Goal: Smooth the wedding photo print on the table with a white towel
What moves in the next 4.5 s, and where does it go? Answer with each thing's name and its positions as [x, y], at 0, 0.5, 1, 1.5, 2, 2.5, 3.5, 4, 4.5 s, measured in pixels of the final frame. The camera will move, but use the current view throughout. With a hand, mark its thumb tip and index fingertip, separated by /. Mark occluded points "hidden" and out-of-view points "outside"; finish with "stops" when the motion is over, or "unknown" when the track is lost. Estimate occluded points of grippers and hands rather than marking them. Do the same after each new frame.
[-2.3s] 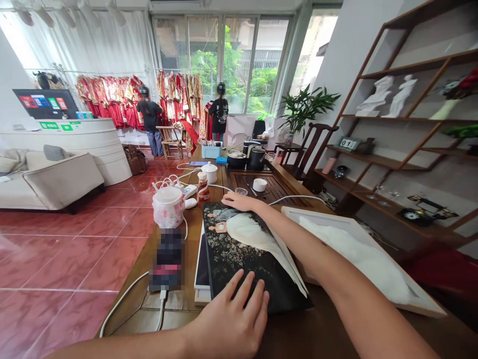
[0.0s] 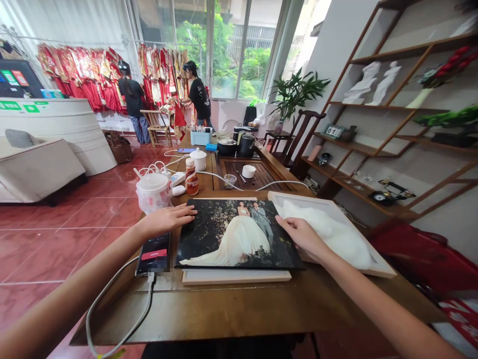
white towel: [329, 232] [313, 227] [309, 218] [284, 188] [225, 218] [236, 208] [243, 204] stops
left hand: [183, 221]/[195, 223] [183, 219]/[202, 218] [234, 270]/[245, 241] [221, 259]/[227, 225] [220, 257]/[219, 224] [220, 259]/[217, 217] unknown
right hand: [275, 218]/[284, 234] [299, 219]/[300, 214] [311, 224]/[306, 210] [293, 204]/[296, 179] [240, 249]/[220, 215] [250, 235]/[234, 215] [250, 228]/[240, 210] [252, 225]/[242, 210] [254, 229]/[241, 213]

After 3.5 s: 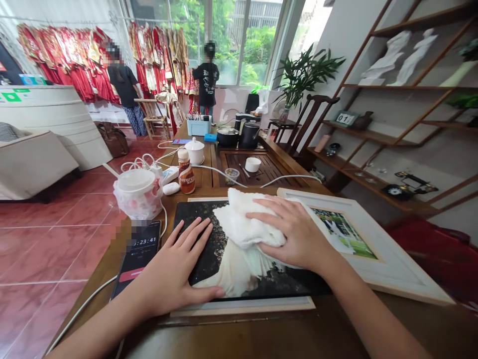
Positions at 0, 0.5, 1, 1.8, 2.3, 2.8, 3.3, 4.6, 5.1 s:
white towel: [255, 220] [261, 218] [259, 221] [254, 236] [246, 249] [249, 236] [250, 239] [260, 227] [260, 228]
right hand: [262, 245]/[247, 220] [265, 242]/[250, 220] [267, 248]/[248, 225] [267, 246]/[258, 208] [264, 292]/[239, 230] [263, 264]/[245, 227] [263, 264]/[246, 231] [272, 247]/[257, 221] [273, 249]/[258, 224]

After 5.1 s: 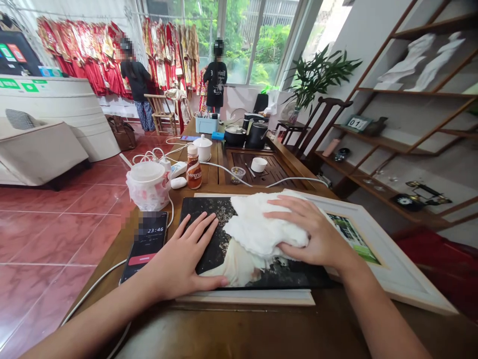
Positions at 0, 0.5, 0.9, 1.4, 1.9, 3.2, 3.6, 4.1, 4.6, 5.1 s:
white towel: [267, 223] [269, 221] [266, 228] [262, 231] [259, 234] [261, 231] [266, 224] stops
right hand: [278, 244]/[265, 219] [280, 240]/[269, 215] [278, 245]/[266, 218] [275, 250]/[262, 223] [272, 252]/[258, 224] [269, 251]/[259, 229] [277, 243]/[267, 223] stops

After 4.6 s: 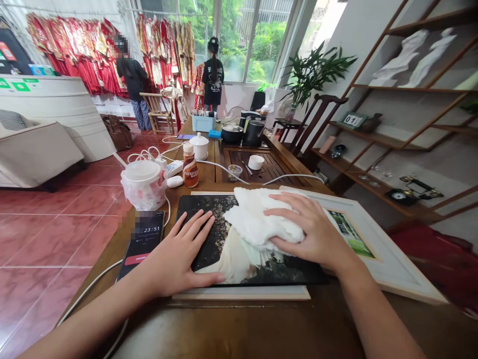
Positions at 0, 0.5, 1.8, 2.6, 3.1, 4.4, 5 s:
white towel: [264, 217] [264, 220] [247, 243] [261, 221] [263, 224] [251, 241] [253, 243]
right hand: [272, 239]/[264, 218] [273, 239]/[265, 220] [262, 265]/[248, 242] [271, 240]/[261, 223] [273, 241]/[263, 224] [264, 257]/[252, 241] [268, 256]/[257, 242]

